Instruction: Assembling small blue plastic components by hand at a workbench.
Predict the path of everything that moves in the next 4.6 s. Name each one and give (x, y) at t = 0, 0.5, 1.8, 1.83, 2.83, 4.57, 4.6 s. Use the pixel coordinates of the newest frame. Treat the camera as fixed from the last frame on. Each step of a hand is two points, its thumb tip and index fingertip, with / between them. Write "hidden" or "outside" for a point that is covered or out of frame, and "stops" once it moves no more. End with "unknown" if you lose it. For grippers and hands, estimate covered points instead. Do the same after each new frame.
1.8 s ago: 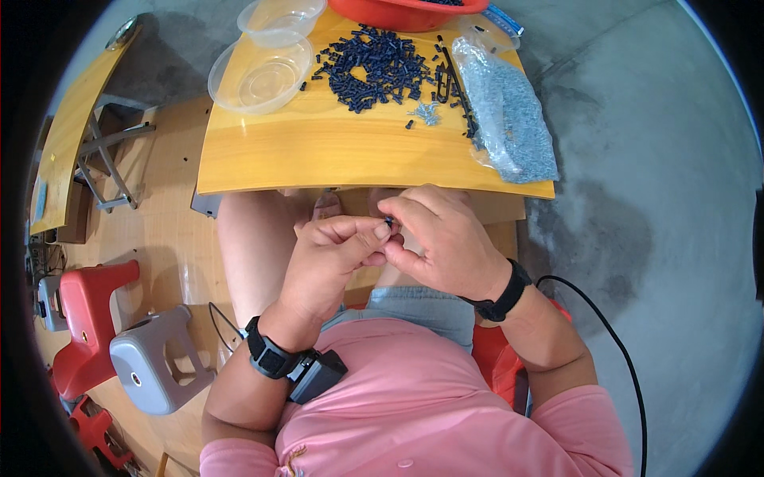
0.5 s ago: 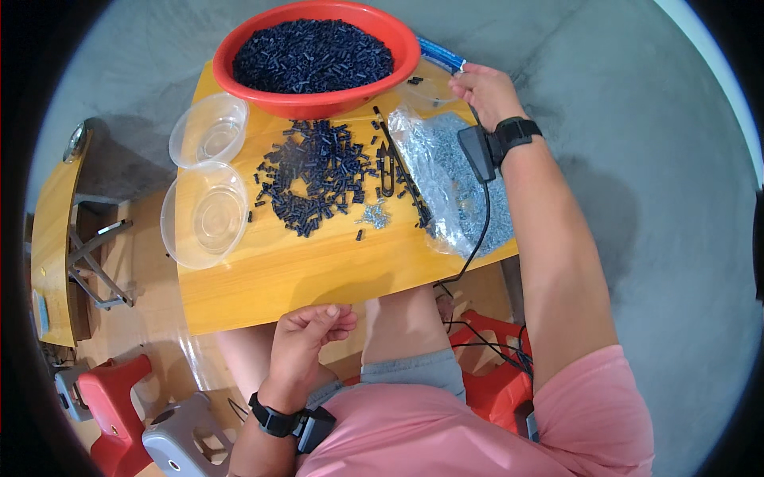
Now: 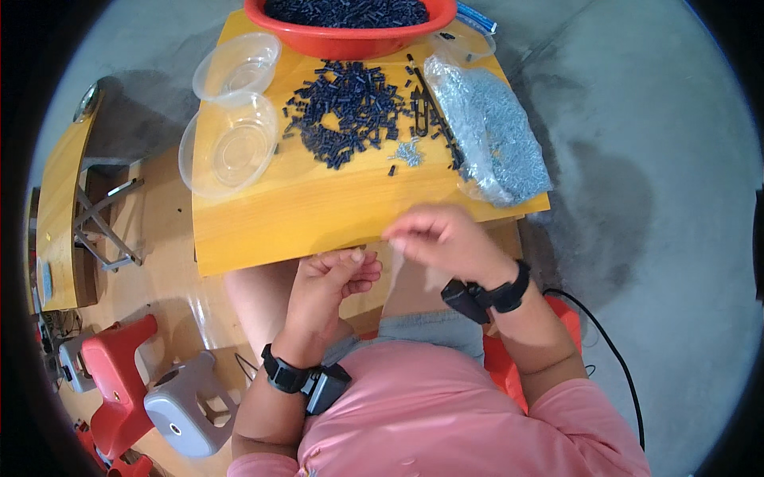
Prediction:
small dark blue plastic socket piece: hidden hidden (334, 107) (334, 108) (362, 225) (362, 255) (360, 254)
left hand: (353, 256)/(370, 259) (328, 255)/(343, 257) (308, 209)/(326, 211) (308, 209)/(326, 211) (343, 229)/(360, 232) (354, 260)/(359, 259) (352, 259)/(357, 258)
right hand: (395, 246)/(388, 240) (392, 243)/(395, 236) (333, 115)/(332, 105) (333, 116)/(332, 106) (366, 228)/(361, 218) (416, 199)/(415, 194) (417, 196)/(417, 191)

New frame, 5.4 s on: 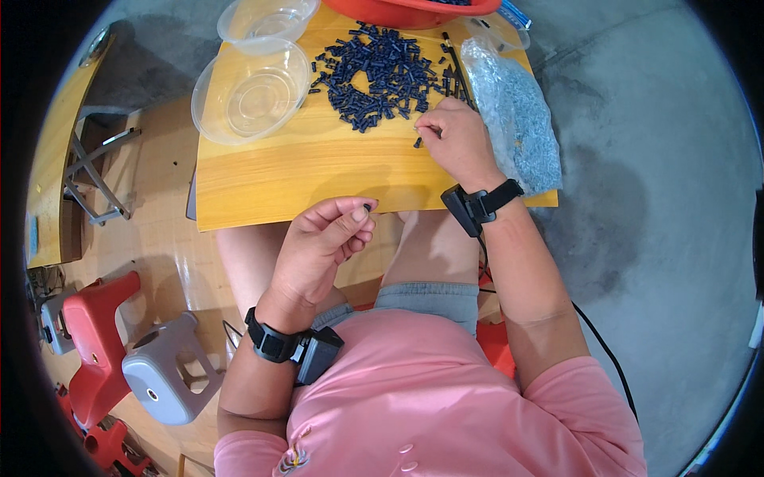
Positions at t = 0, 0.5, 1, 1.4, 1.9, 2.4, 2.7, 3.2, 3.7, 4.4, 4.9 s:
small dark blue plastic socket piece: (366, 207) (366, 206) (383, 216) (383, 227) (386, 235) (397, 245) (404, 250) (406, 255) (400, 251) (395, 251) (395, 245)
tiny silver metal pin: hidden (414, 144) hidden hidden hidden (412, 237) (410, 248) (409, 254) hidden hidden (394, 242)
left hand: (355, 211)/(369, 206) (355, 212)/(368, 207) (378, 222)/(384, 215) (379, 236)/(382, 228) (386, 247)/(384, 232) (392, 258)/(397, 240) (395, 261)/(402, 242) (399, 266)/(408, 250) (399, 263)/(404, 248) (380, 255)/(392, 245) (384, 255)/(390, 247)
right hand: (423, 130)/(423, 131) (423, 149)/(426, 147) (404, 233)/(409, 227) (403, 243)/(404, 237) (403, 250)/(400, 241) (420, 239)/(416, 235) (419, 251)/(421, 245) (419, 252)/(420, 247) (411, 251)/(409, 247) (398, 270)/(397, 247) (402, 267)/(407, 246)

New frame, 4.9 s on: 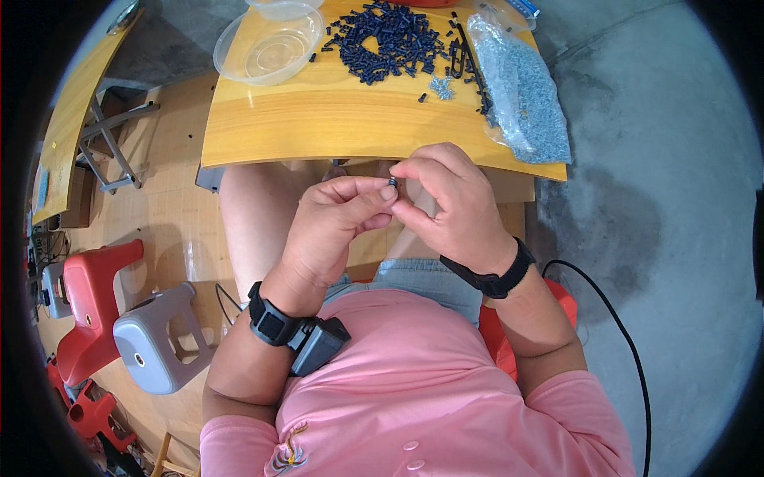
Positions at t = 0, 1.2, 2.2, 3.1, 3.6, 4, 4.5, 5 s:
small dark blue plastic socket piece: (393, 182) (371, 162) (359, 148) (383, 183) (387, 186) (393, 189) (409, 199) (416, 213)
small dark blue plastic cap piece: (423, 97) (423, 97) (384, 147) (396, 197) (398, 198) (406, 203) (425, 194) (428, 204)
left hand: (381, 191)/(389, 186) (361, 167)/(372, 167) (351, 153)/(359, 153) (379, 191)/(378, 184) (385, 199)/(383, 187) (391, 203)/(389, 191) (399, 209)/(406, 197) (400, 218)/(411, 205)
right hand: (399, 204)/(404, 176) (434, 111)/(439, 107) (395, 156)/(403, 146) (409, 202)/(412, 194) (404, 200)/(402, 196) (411, 204)/(406, 201) (432, 197)/(427, 184) (434, 208)/(427, 194)

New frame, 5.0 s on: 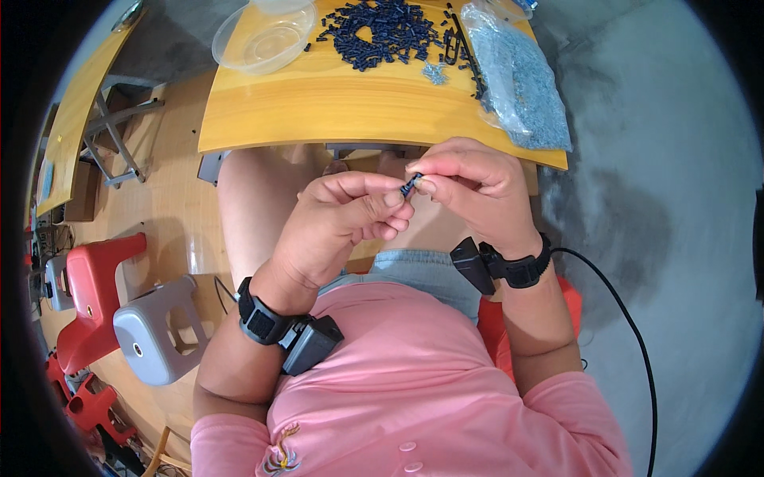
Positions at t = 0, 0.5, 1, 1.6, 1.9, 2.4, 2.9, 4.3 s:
small dark blue plastic socket piece: (405, 191) (406, 196) (399, 196) (384, 190) (385, 182) (386, 189) (397, 201) (390, 194)
small dark blue plastic cap piece: (414, 180) (413, 184) (400, 189) (385, 174) (384, 174) hidden hidden (395, 185)
left hand: (387, 195)/(400, 184) (388, 201)/(402, 196) (383, 199)/(397, 197) (369, 177)/(385, 178) (376, 187)/(389, 186) (383, 200)/(390, 195) (391, 209)/(395, 212) (368, 175)/(385, 193)
right hand: (422, 185)/(415, 171) (422, 191)/(411, 177) (410, 200)/(396, 187) (387, 199)/(380, 159) (385, 206)/(374, 162) (389, 206)/(395, 190) (396, 221)/(415, 205) (387, 213)/(397, 186)

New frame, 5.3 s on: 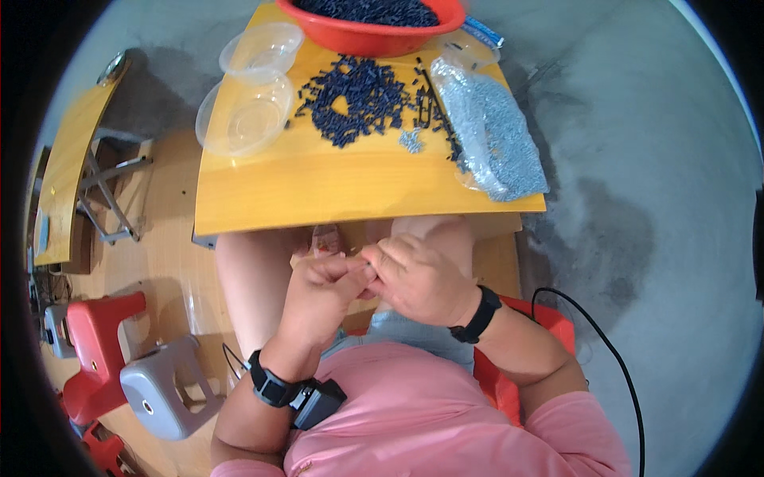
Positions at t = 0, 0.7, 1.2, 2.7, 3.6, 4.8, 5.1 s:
small dark blue plastic socket piece: hidden hidden hidden (361, 92) (355, 201) (377, 235) (374, 236)
left hand: (365, 270)/(376, 272) (347, 225)/(361, 233) (344, 229)/(359, 233) (315, 202)/(332, 208) (337, 208)/(348, 203) (366, 245)/(371, 234) (359, 244)/(367, 234)
right hand: (368, 285)/(366, 254) (472, 86)/(471, 76) (419, 160)/(418, 151) (360, 97)/(360, 94) (362, 208)/(364, 199) (390, 239)/(386, 228) (389, 241)/(385, 230)

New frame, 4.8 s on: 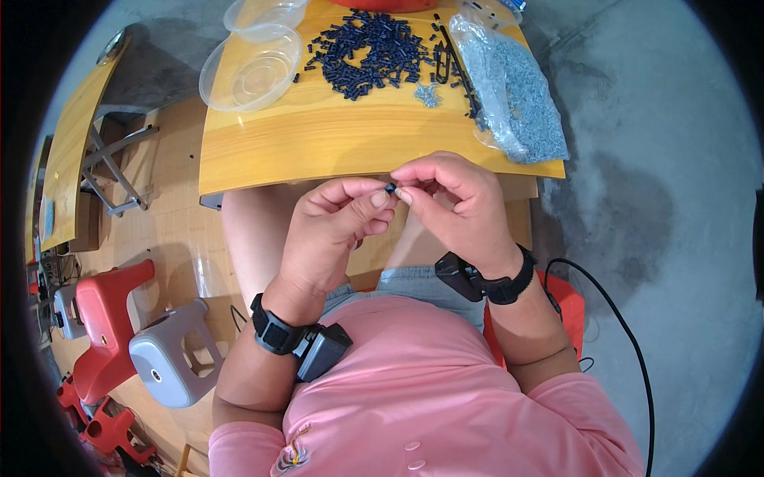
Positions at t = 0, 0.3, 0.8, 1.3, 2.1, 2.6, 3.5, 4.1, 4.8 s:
small dark blue plastic socket piece: (390, 188) (388, 189) (384, 193) (373, 192) (369, 174) (368, 174) (389, 192) (390, 198) (381, 203)
tiny silver metal pin: hidden hidden hidden hidden hidden (415, 111) (394, 188) (391, 197) hidden
left hand: (379, 199)/(384, 188) (371, 198)/(380, 188) (375, 202)/(384, 190) (357, 193)/(371, 190) (357, 179)/(369, 172) (354, 178)/(367, 173) (381, 199)/(388, 192) (383, 209)/(389, 202) (370, 205)/(381, 198)
right hand: (404, 194)/(400, 182) (404, 195)/(400, 183) (398, 198)/(391, 187) (431, 121)/(430, 118) (428, 110)/(427, 109) (422, 114)/(421, 112) (408, 196)/(410, 186) (403, 207)/(403, 195) (388, 224)/(379, 193)

